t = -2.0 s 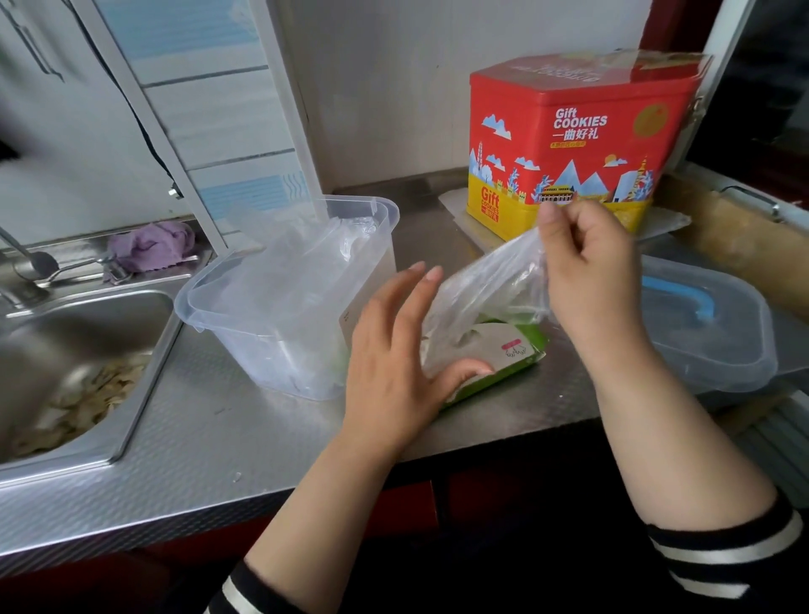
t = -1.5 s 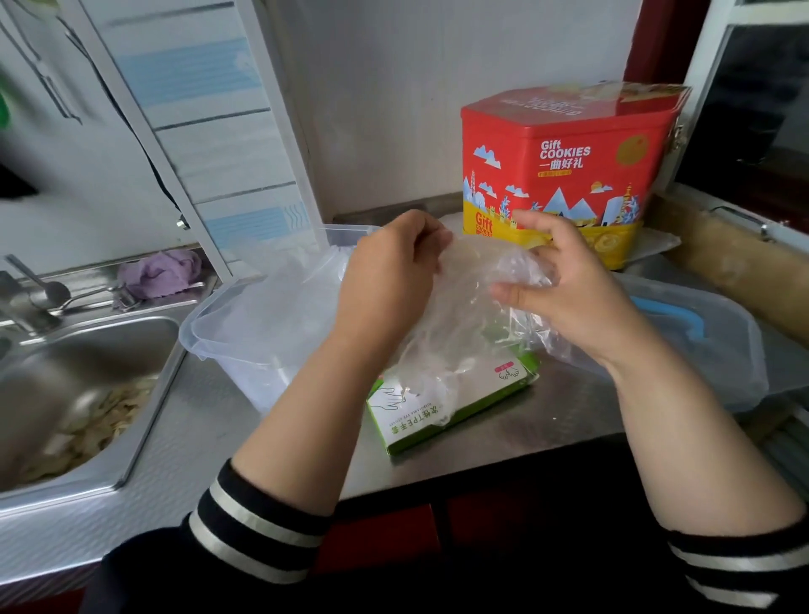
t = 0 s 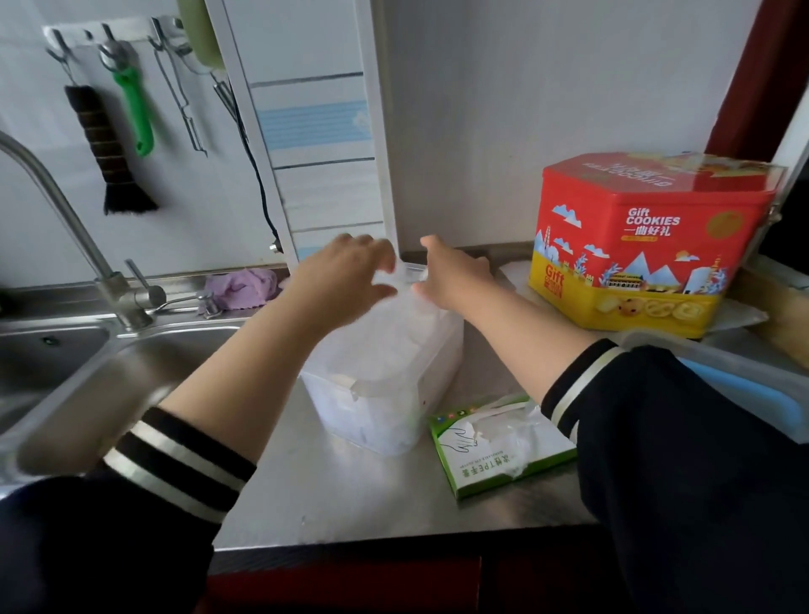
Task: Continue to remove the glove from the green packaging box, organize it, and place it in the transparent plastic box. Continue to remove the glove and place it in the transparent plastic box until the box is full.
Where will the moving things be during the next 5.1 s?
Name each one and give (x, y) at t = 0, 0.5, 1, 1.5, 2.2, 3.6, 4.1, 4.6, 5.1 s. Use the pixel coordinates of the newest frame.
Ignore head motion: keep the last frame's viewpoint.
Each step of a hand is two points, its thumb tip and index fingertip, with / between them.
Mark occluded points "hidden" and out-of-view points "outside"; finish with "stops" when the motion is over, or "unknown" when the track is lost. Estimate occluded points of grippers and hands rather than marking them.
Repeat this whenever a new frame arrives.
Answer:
green and white glove box: (508, 443) (508, 443) (519, 443) (524, 439) (524, 440) (524, 440) (527, 444) (518, 440) (515, 443)
transparent plastic box: (382, 367) (382, 367) (382, 367) (400, 354) (413, 343) stops
clear disposable glove: hidden hidden (524, 418) (514, 409) (589, 231) (422, 300) hidden hidden hidden
left hand: (396, 283)/(388, 257) (400, 349)/(411, 323) (397, 308)/(422, 296) (429, 346)/(429, 337) (392, 348)/(411, 340) (381, 313)/(376, 322) (532, 437)/(510, 380) (532, 461)/(497, 392) (530, 462)/(492, 388)
right hand: (420, 277)/(427, 237) (482, 307)/(484, 295) (543, 413)/(512, 380) (524, 409)/(526, 393) (655, 150)/(637, 150) (455, 220)/(451, 229) (515, 426)/(517, 426) (510, 416)/(512, 425) (512, 420)/(510, 434)

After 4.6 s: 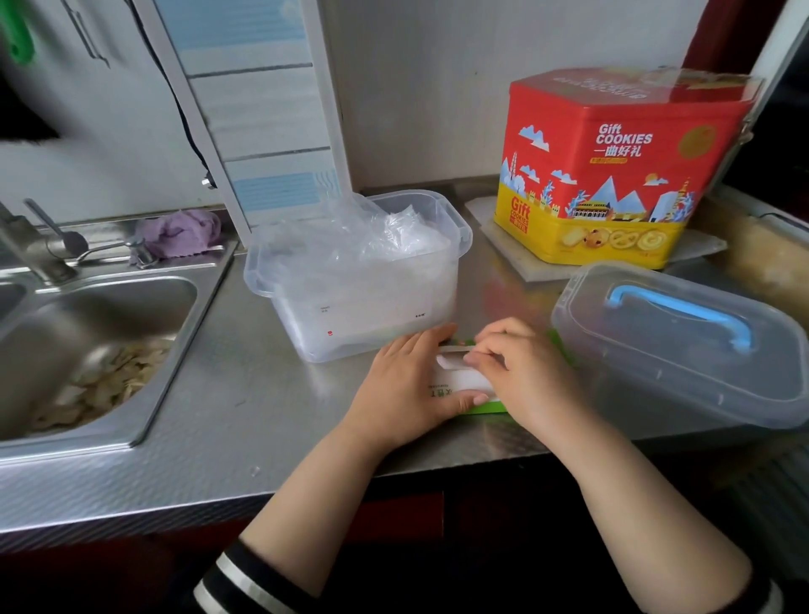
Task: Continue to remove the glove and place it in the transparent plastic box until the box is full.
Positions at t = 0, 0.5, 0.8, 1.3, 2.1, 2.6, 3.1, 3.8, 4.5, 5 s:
clear disposable glove: (458, 367) (456, 371) (460, 369) (471, 338) (424, 306) (356, 244) (385, 231) (356, 242) (363, 237) hidden
left hand: (489, 396)/(456, 329) (487, 397)/(451, 326) (486, 399)/(449, 327) (474, 378)/(443, 344) (353, 254)/(365, 276) (206, 218)/(202, 208) (362, 241)/(342, 214) (320, 225)/(314, 235) (354, 237)/(338, 283) (408, 288)/(404, 295)
right hand: (469, 353)/(471, 362) (471, 357)/(469, 371) (475, 343)/(481, 350) (492, 302)/(488, 308) (473, 290)/(477, 259) (439, 173)/(422, 168) (390, 163)/(395, 185) (362, 209)/(395, 193) (345, 253)/(415, 281) (424, 309)/(451, 314)

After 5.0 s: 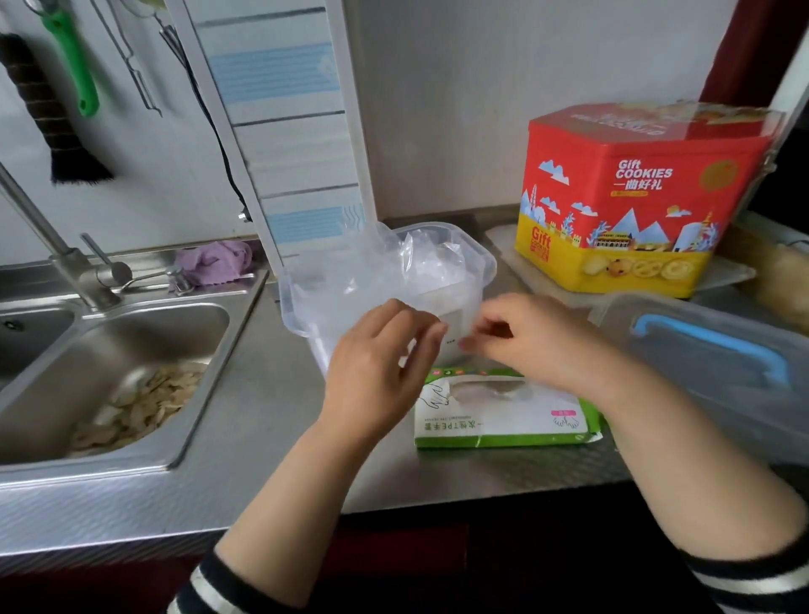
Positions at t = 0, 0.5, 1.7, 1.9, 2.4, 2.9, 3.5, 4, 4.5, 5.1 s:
clear disposable glove: hidden (481, 401) (486, 388) (522, 325) (516, 325) (398, 230) (358, 271) (370, 275) hidden hidden
left hand: (437, 322)/(432, 328) (505, 423)/(475, 360) (507, 432)/(472, 360) (506, 435)/(474, 372) (490, 275)/(512, 291) (369, 179)/(366, 170) (332, 255)/(321, 234) (323, 258)/(325, 238) (341, 278)/(372, 221) (500, 404)/(475, 368)
right hand: (451, 340)/(477, 345) (498, 387)/(491, 393) (503, 347)/(506, 352) (578, 272)/(550, 279) (553, 271)/(545, 278) (433, 209)/(428, 170) (349, 259)/(360, 280) (363, 297)/(383, 300) (440, 314)/(455, 322) (490, 386)/(482, 396)

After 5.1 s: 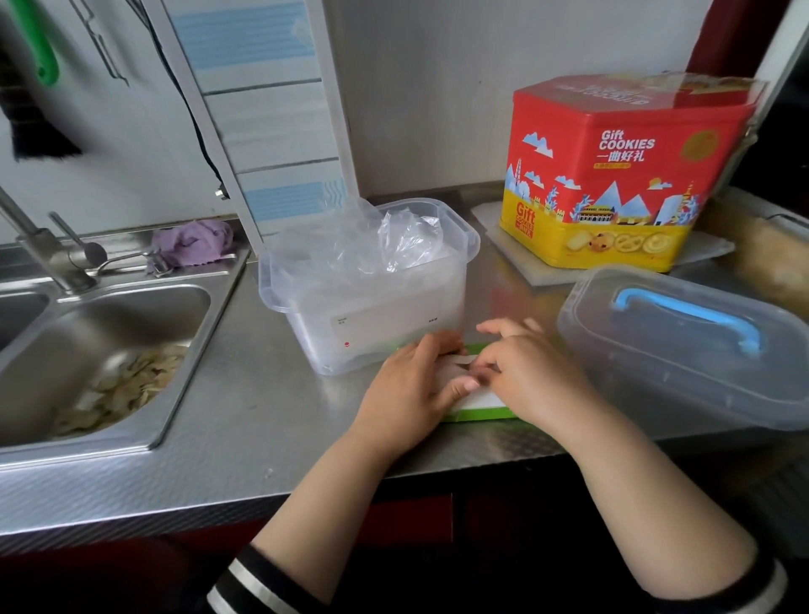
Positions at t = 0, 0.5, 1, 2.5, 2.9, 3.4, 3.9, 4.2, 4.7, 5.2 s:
clear disposable glove: (460, 370) (470, 358) (456, 321) (382, 242) hidden hidden hidden hidden hidden hidden
clear disposable glove: hidden hidden hidden hidden hidden hidden (457, 373) (458, 371) (464, 355) (495, 348)
left hand: (481, 376)/(458, 343) (490, 372)/(467, 331) (424, 249)/(430, 298) (380, 256)/(393, 260) (358, 253)/(363, 258) (495, 391)/(469, 334) (494, 389)/(462, 338) (475, 367)/(456, 334) (488, 390)/(455, 331) (473, 314)/(452, 255)
right hand: (472, 359)/(464, 370) (482, 324)/(476, 335) (504, 320)/(502, 275) (419, 217)/(421, 195) (422, 191)/(435, 166) (475, 369)/(472, 366) (466, 357)/(474, 367) (469, 365)/(464, 363) (466, 300)/(468, 311) (500, 243)/(498, 284)

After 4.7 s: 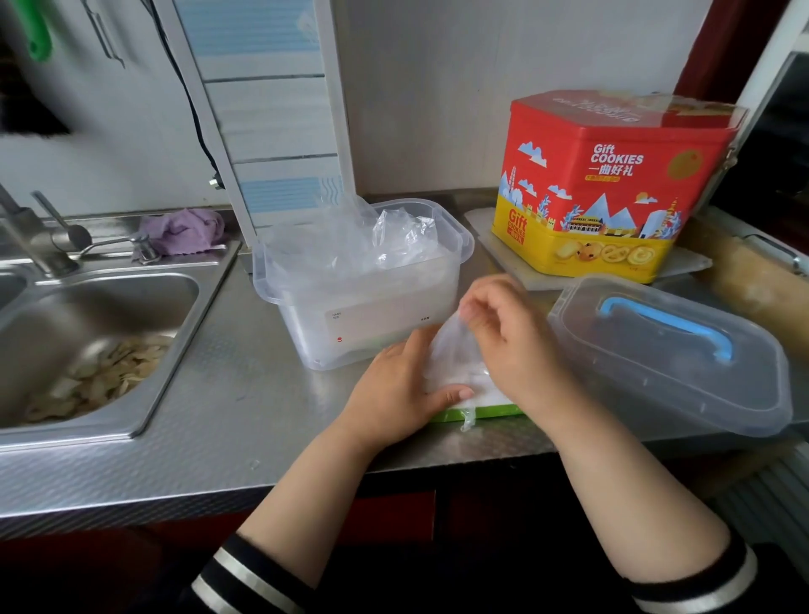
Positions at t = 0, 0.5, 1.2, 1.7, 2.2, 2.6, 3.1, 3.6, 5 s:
clear disposable glove: (455, 352) (485, 347) (400, 204) (337, 228) (352, 245) hidden hidden hidden hidden
clear disposable glove: hidden hidden hidden hidden hidden hidden (451, 373) (455, 373) (380, 198)
left hand: (476, 388)/(446, 329) (466, 312)/(449, 253) (340, 125)/(342, 156) (298, 177)/(291, 160) (326, 270)/(323, 266) (317, 222)/(318, 223) (484, 398)/(460, 338) (485, 400)/(456, 326) (309, 181)/(304, 147)
right hand: (460, 298)/(460, 310) (495, 245)/(490, 285) (458, 147)/(472, 161) (349, 235)/(351, 230) (344, 248)/(378, 265) (407, 241)/(423, 253) (460, 362)/(455, 367) (468, 359)/(465, 366) (417, 185)/(449, 129)

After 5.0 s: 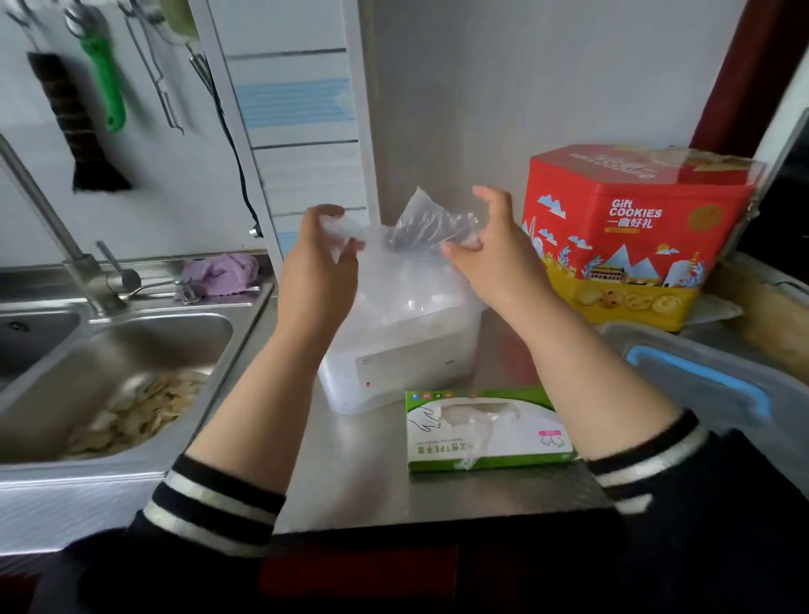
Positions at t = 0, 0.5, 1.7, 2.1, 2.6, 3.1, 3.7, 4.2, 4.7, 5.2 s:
clear disposable glove: (407, 253) (390, 284) (420, 289) (420, 289) (420, 289) (420, 289) hidden hidden hidden hidden
clear disposable glove: hidden hidden (470, 419) (479, 417) (472, 414) (467, 369) (421, 299) (388, 286) (386, 282) (379, 312)
left hand: (342, 238)/(340, 209) (363, 297)/(364, 271) (495, 438)/(473, 371) (501, 440)/(473, 369) (501, 445)/(473, 378) (386, 313)/(457, 350) (378, 282)/(366, 233) (326, 268)/(362, 264) (376, 301)/(363, 255) (376, 331)/(347, 318)
right hand: (441, 241)/(471, 190) (419, 287)/(423, 240) (488, 412)/(480, 413) (496, 392)/(497, 400) (482, 393)/(483, 404) (536, 324)/(526, 309) (483, 274)/(504, 224) (450, 257)/(445, 240) (401, 298)/(401, 258) (404, 316)/(430, 318)

